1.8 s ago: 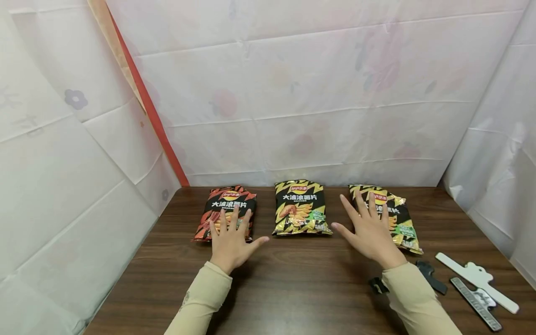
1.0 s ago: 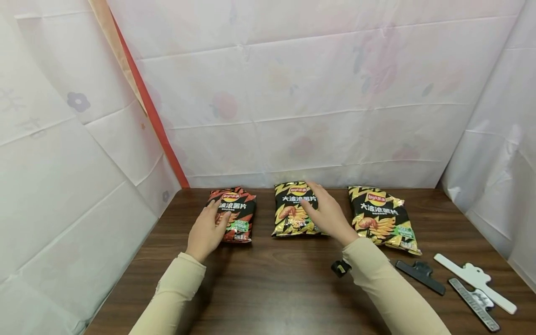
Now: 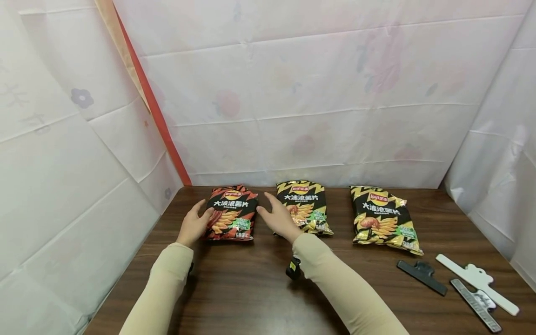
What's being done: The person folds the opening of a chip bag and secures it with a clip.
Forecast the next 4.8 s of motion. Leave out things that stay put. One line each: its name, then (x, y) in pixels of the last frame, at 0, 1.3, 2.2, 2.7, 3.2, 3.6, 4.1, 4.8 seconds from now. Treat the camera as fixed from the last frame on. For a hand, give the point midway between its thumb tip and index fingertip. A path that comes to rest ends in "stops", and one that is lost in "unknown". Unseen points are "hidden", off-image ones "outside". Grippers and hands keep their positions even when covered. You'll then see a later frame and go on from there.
red and black chip bag: (231, 215) (231, 215) (232, 215) (232, 218) (233, 220) (235, 222) (240, 224) (251, 228)
left hand: (200, 204) (203, 208) (203, 209) (205, 211) (207, 213) (208, 216) (214, 216) (225, 219)
right hand: (253, 199) (246, 211) (247, 213) (248, 213) (250, 214) (251, 215) (255, 214) (267, 216)

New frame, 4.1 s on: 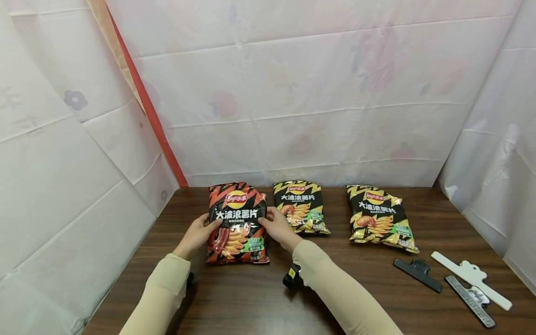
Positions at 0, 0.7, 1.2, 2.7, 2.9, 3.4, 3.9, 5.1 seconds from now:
red and black chip bag: (237, 224) (248, 229) (255, 231) (285, 236) (290, 238) (299, 240) (306, 241) (305, 242)
left hand: (211, 217) (222, 220) (230, 223) (260, 227) (265, 229) (275, 230) (280, 231) (280, 230)
right hand: (252, 215) (264, 217) (272, 219) (307, 223) (310, 225) (321, 227) (327, 226) (330, 216)

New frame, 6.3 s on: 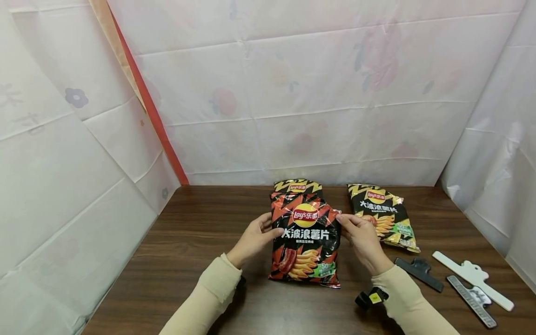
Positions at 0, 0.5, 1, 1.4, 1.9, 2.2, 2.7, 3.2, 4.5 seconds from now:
left hand: (276, 222) (267, 200) (274, 181) (295, 185) (306, 199) (305, 200) (303, 200) stops

